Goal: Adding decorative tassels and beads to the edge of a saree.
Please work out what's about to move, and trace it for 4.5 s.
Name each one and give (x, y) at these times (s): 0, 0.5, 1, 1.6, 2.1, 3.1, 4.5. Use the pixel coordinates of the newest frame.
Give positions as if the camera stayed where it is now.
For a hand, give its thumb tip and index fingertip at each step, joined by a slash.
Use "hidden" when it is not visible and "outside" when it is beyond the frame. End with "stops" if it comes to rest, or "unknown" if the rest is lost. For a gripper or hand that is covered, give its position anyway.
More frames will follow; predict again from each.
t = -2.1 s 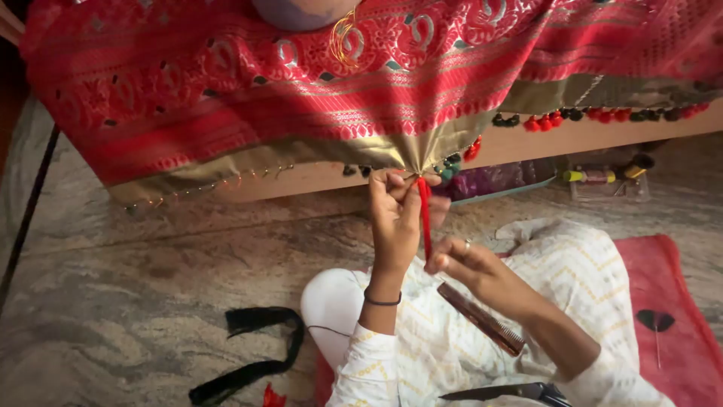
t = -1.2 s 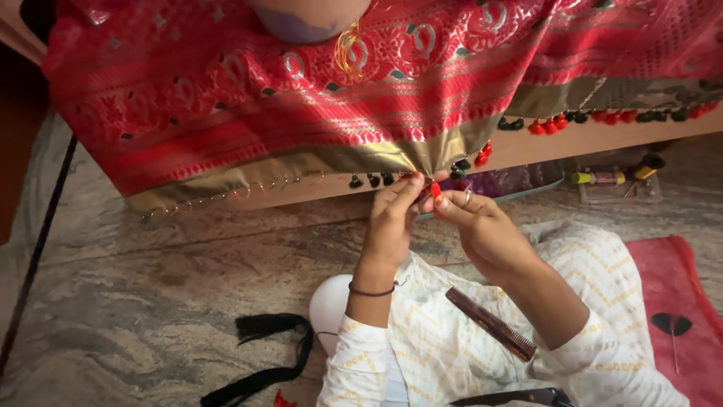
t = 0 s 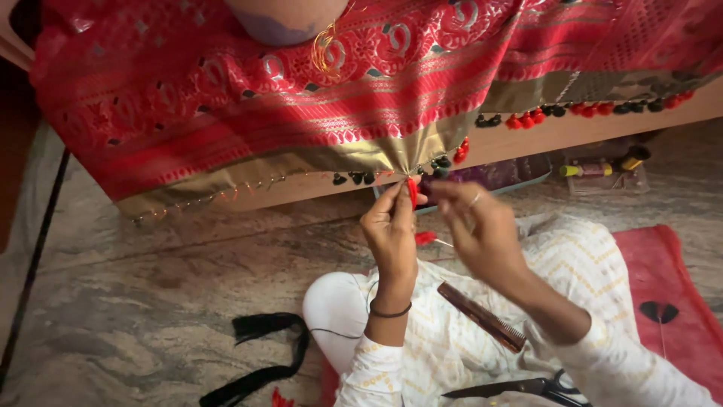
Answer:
red silk thread bundle: (413, 197) (421, 176) (420, 200) (432, 198) (417, 197) (418, 203) (415, 195)
brown comb: (481, 318) (481, 318) (481, 318) (481, 318) (481, 318) (468, 309) (467, 207)
left hand: (404, 185)/(417, 176) (395, 181)/(412, 170) (407, 164)/(430, 168) (411, 187)/(418, 179) (409, 194)/(422, 196) (409, 177)/(428, 176) (403, 167)/(415, 168)
right hand: (438, 211)/(430, 196) (423, 184)/(412, 185) (433, 187)/(413, 201) (454, 222)/(449, 235) (420, 175)/(409, 178) (472, 328)/(480, 310) (485, 224)/(473, 209)

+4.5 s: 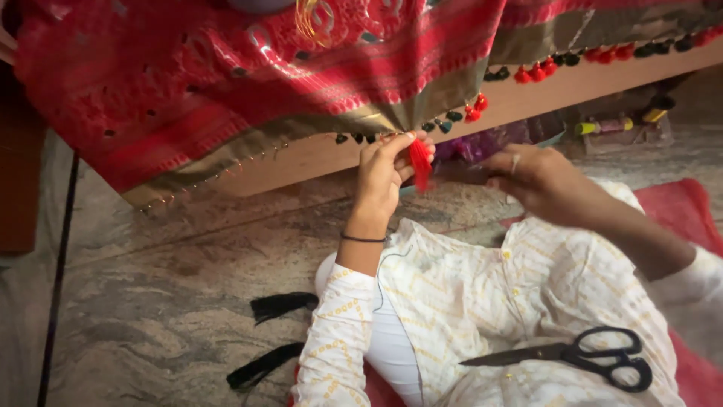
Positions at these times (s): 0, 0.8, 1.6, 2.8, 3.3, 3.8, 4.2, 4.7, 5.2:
red silk thread bundle: (420, 164) (417, 183) (414, 158) (425, 172) (438, 174) (434, 164) (427, 184) (426, 176) (425, 175)
brown comb: (474, 173) (492, 238) (501, 282) stops
short gold thread: hidden hidden hidden hidden hidden hidden outside (670, 289) (542, 213)
left hand: (407, 136)/(418, 136) (408, 150)/(422, 152) (412, 163)/(422, 156) (421, 153)/(426, 153) (433, 153)/(436, 152) (424, 151)/(427, 149) (419, 160)/(421, 157) stops
right hand: (492, 187)/(480, 172) (481, 233)/(472, 225) (417, 174)/(406, 171) (447, 187)/(447, 190) unknown

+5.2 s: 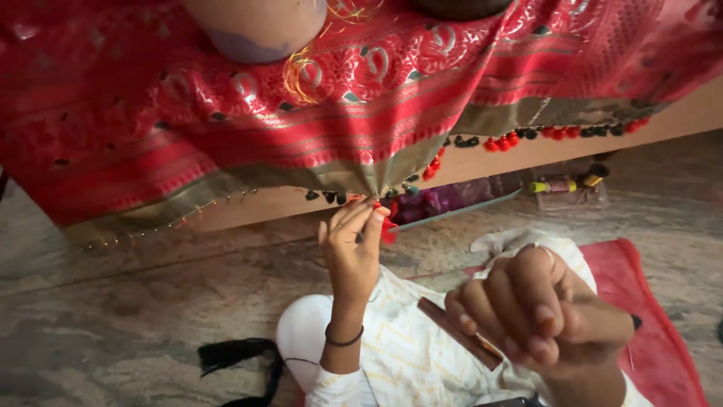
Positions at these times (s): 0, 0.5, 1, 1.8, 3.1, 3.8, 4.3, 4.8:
red silk thread bundle: (387, 228) (384, 226) (388, 231) (380, 238) (367, 240) (366, 219) (360, 242) (370, 228)
short gold thread: (499, 288) (436, 236) (397, 204) hidden hidden (381, 213) (381, 209) (381, 204)
left hand: (380, 213)/(384, 211) (381, 207)/(385, 206) (388, 209)/(398, 223) (389, 218)/(386, 211) (377, 218)/(369, 212) (371, 218)/(374, 213) (368, 222)/(368, 213) (381, 209)/(377, 206)
right hand: (579, 326)/(565, 329) (570, 304)/(572, 297) (410, 209)/(407, 206) (366, 191)/(375, 187) (357, 205)/(361, 195) (413, 218)/(401, 211) (358, 207)/(337, 195) (400, 217)/(394, 206)

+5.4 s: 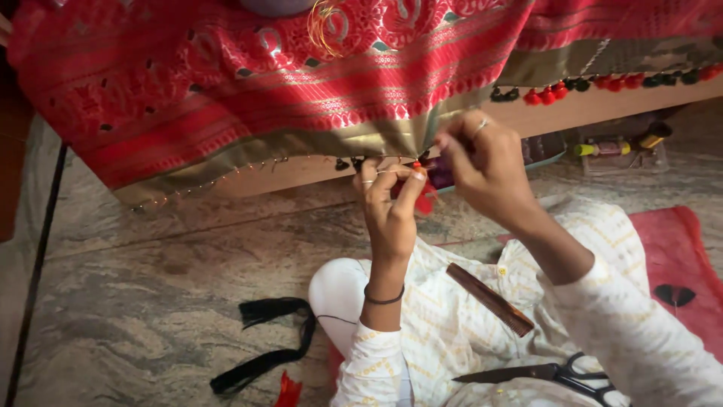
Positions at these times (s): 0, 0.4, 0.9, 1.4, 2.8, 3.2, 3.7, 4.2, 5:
red silk thread bundle: (425, 198) (427, 198) (426, 180) (426, 200) (421, 193) (422, 194) (428, 192) (424, 182) (423, 176)
short gold thread: (398, 172) (412, 181) (443, 174) (421, 175) hidden (395, 183) (391, 193) (394, 183) (414, 160)
left hand: (420, 176)/(419, 180) (426, 179)/(421, 185) (430, 190)/(417, 191) (413, 175)/(412, 173) (419, 171)/(421, 168) (408, 172)/(405, 167) (412, 173)/(411, 170) (414, 170)/(412, 170) (389, 146)/(394, 181)
right hand: (442, 137)/(447, 137) (434, 158)/(435, 159) (434, 167)/(433, 165) (430, 189)/(432, 189) (430, 180)/(434, 178) (429, 164)/(432, 154) (430, 179)/(428, 166) (433, 168)/(432, 166) (436, 151)/(438, 150)

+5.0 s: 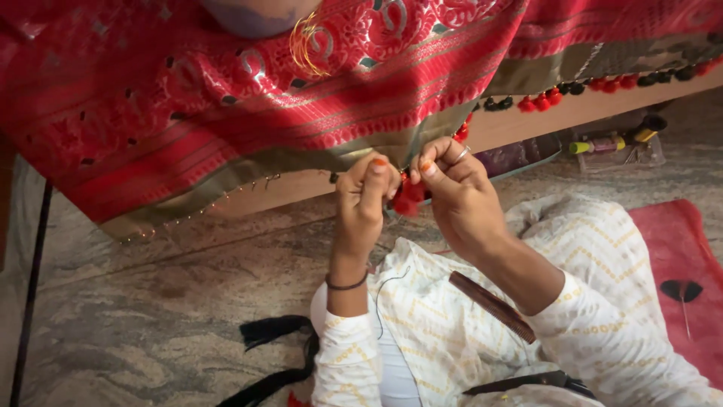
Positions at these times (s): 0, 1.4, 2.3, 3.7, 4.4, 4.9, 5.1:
red silk thread bundle: (408, 197) (408, 197) (405, 210) (404, 235) (416, 225) stops
black-handled scissors: (546, 379) (606, 371) (485, 257) (528, 202) (515, 195) (597, 324) (562, 402)
short gold thread: (404, 173) (396, 164) (384, 180) hidden hidden hidden hidden
left hand: (378, 161)/(385, 194) (394, 172)/(392, 172) (376, 189)/(379, 188) (400, 199)/(416, 200) (408, 193)/(423, 197) (397, 199)/(409, 195) (398, 204)/(413, 199)
right hand: (425, 163)/(427, 163) outside/(635, 381) (533, 305)/(537, 317) (568, 270)/(563, 215) (561, 252)/(584, 229) (606, 356)/(606, 339) outside

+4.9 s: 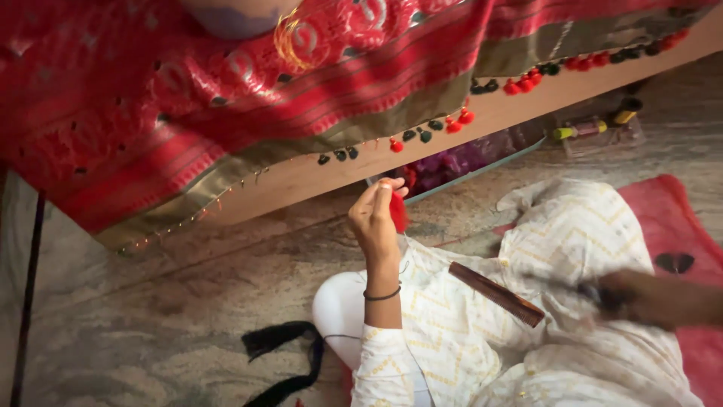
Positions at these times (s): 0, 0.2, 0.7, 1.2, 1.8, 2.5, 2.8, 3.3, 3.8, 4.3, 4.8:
red silk thread bundle: (398, 210) (399, 209) (434, 206) (513, 230) (488, 278) (648, 154) (639, 193) (623, 210) (609, 210) (592, 217) (524, 187)
brown comb: (496, 294) (496, 294) (496, 294) (496, 294) (496, 294) (503, 267) (515, 263) (550, 257) (592, 250) (642, 242) (593, 275)
black-handled scissors: (587, 291) (563, 371) (555, 343) stops
left hand: (384, 185)/(395, 180) (385, 190)/(399, 184) (399, 186)/(407, 182) (480, 208)/(476, 188) (490, 251)/(487, 248) (646, 145)/(654, 147) (619, 194)/(630, 200) (592, 220)/(601, 227) (581, 225)/(588, 228) (554, 222)/(561, 225) (512, 184)/(522, 167)
right hand: (598, 318)/(597, 303) (628, 399)/(602, 374) (463, 224)/(465, 229) (543, 255)/(539, 252) (505, 273)/(507, 261) (488, 290)/(487, 282) (502, 288)/(497, 278) (664, 246)/(662, 242) (639, 234)/(633, 224) (648, 252)/(635, 245) (536, 180)/(531, 178)

